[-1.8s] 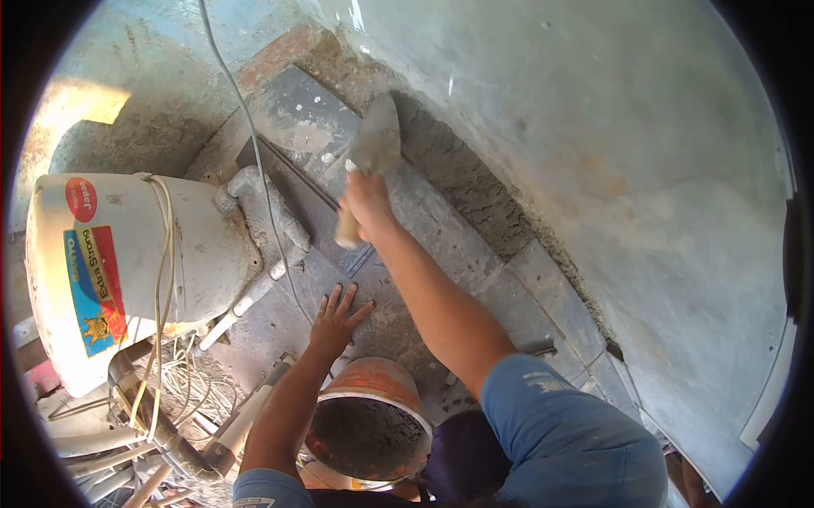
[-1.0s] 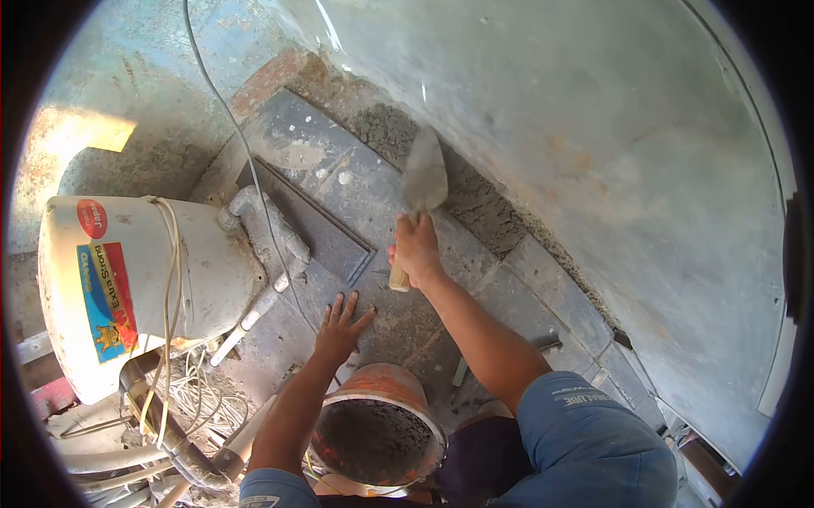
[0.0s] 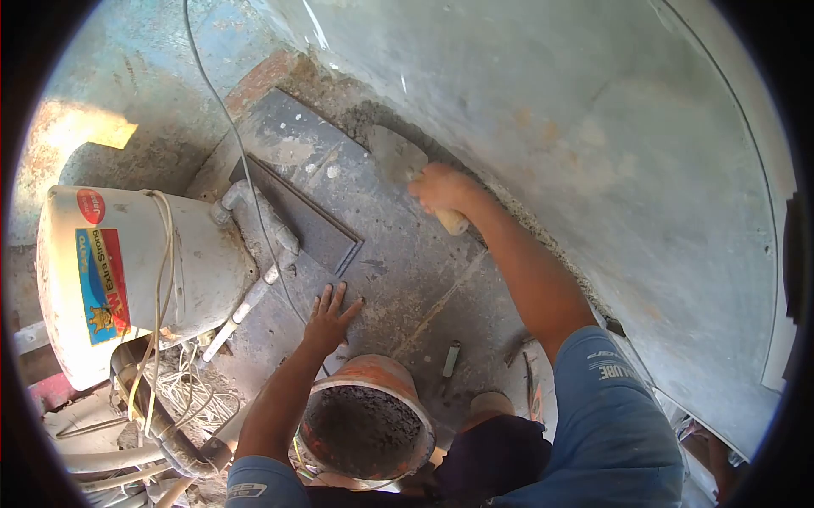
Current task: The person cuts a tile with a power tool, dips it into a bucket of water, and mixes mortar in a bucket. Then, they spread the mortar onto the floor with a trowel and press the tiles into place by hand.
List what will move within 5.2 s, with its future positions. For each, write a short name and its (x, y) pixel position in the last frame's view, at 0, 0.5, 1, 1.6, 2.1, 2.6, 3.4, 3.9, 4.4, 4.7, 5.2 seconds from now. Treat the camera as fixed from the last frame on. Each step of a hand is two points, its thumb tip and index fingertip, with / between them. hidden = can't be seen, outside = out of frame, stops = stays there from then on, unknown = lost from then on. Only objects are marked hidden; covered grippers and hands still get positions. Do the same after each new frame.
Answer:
trowel with wooden handle: (411, 174) (401, 155) (518, 254) (425, 180) (533, 270) (428, 181) (527, 264) (502, 307) (486, 328) (467, 271) (441, 249)
right hand: (409, 190)/(425, 192) (404, 158)/(419, 164) (523, 261)/(532, 263) (432, 179)/(447, 196) (538, 282)/(549, 284) (449, 199)/(453, 192) (551, 286)/(553, 280) (498, 285)/(493, 290) (483, 301)/(479, 308) (453, 279)/(450, 281) (421, 257)/(423, 258)

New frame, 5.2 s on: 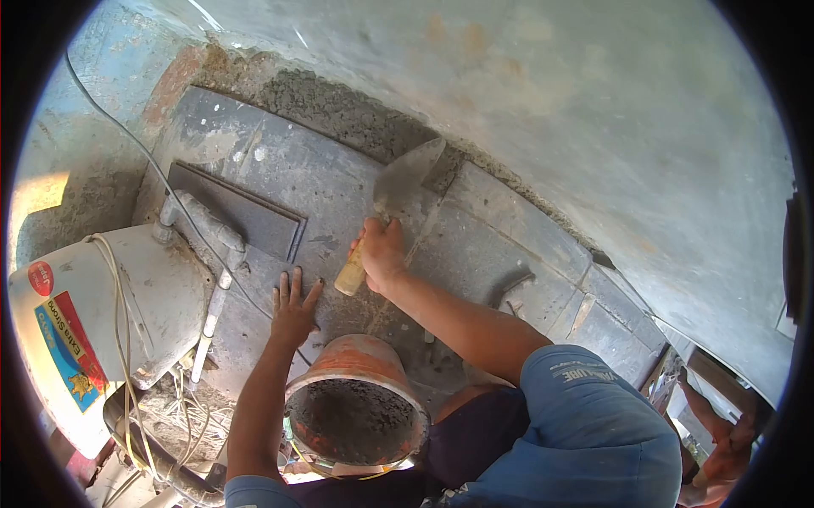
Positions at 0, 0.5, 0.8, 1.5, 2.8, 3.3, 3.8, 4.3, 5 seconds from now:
trowel with wooden handle: (388, 210) (307, 159) (278, 152) (265, 145) (345, 134) (294, 166) (242, 129) (389, 237) (354, 432)
right hand: (367, 223)/(370, 223) (284, 173)/(286, 178) (266, 164)/(271, 169) (258, 166)/(272, 163) (346, 167)/(363, 157) (293, 178)/(301, 195) (232, 130)/(240, 141) (408, 275)/(399, 247) (386, 433)/(385, 421)

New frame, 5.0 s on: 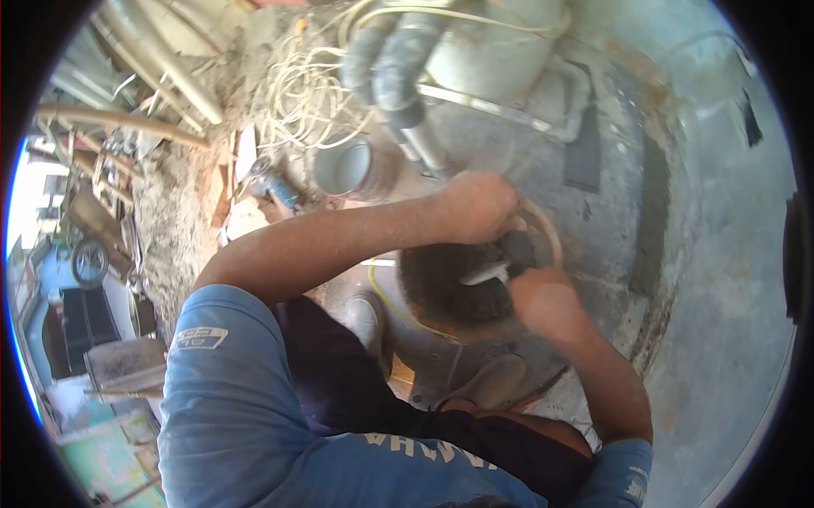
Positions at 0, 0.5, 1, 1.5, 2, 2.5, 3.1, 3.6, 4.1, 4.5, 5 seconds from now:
trowel with wooden handle: (496, 272) (206, 200) (206, 200) (206, 200) (206, 200) (206, 200) hidden hidden hidden hidden hidden
orange mortar bucket with yellow handle: (473, 271) (517, 255) (352, 214) (231, 193) (244, 228) (230, 228) (230, 228) hidden hidden hidden hidden
long dark gray tile strip: (594, 132) (594, 132) (594, 132) (594, 132) (594, 132) (594, 132) (594, 132) (594, 132) (602, 138) (608, 138) (605, 184)
left hand: (516, 226)/(499, 215) (411, 251)/(407, 237) (211, 226)/(214, 225) (173, 226)/(174, 225) (195, 246)/(198, 246) (173, 213)/(162, 208) (596, 204)/(600, 193) (589, 178)/(561, 158) (596, 179)/(561, 153) (600, 178)/(564, 155) (598, 172)/(562, 154)
right hand: (520, 304)/(531, 299) (575, 264)/(576, 259) (303, 199)/(323, 209) (202, 172)/(212, 164) (223, 193)/(240, 173) (584, 328)/(591, 312) (630, 250)/(639, 248) (599, 180)/(609, 175) (583, 192)/(612, 186) (584, 195)/(622, 188) (586, 236)/(620, 228)

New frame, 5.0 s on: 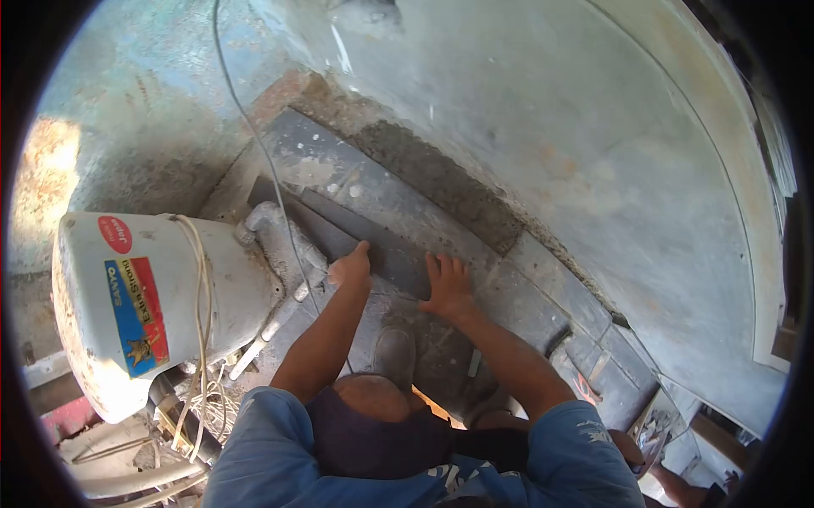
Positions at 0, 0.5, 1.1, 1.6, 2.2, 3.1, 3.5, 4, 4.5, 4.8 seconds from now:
long dark gray tile strip: (382, 246) (446, 271) (451, 271) (473, 235) (454, 189) (440, 198) (422, 242) (439, 296) (442, 210) (439, 185)
left hand: (367, 245)/(337, 272) (374, 259)/(334, 272) (399, 230)/(373, 218) (416, 187)/(402, 170) (384, 141)/(384, 129) (374, 136)/(371, 125) (416, 194)/(423, 172) (506, 311)/(515, 297) (391, 153)/(379, 142) (372, 150)/(364, 140)
right hand: (423, 303)/(433, 254) (499, 327)/(520, 283) (508, 301)/(529, 305) (521, 287)/(544, 288) (498, 241)/(525, 237) (494, 265)/(511, 259) (424, 344)/(427, 320) (533, 308)/(525, 295) (505, 243)/(511, 251) (499, 210)/(506, 219)

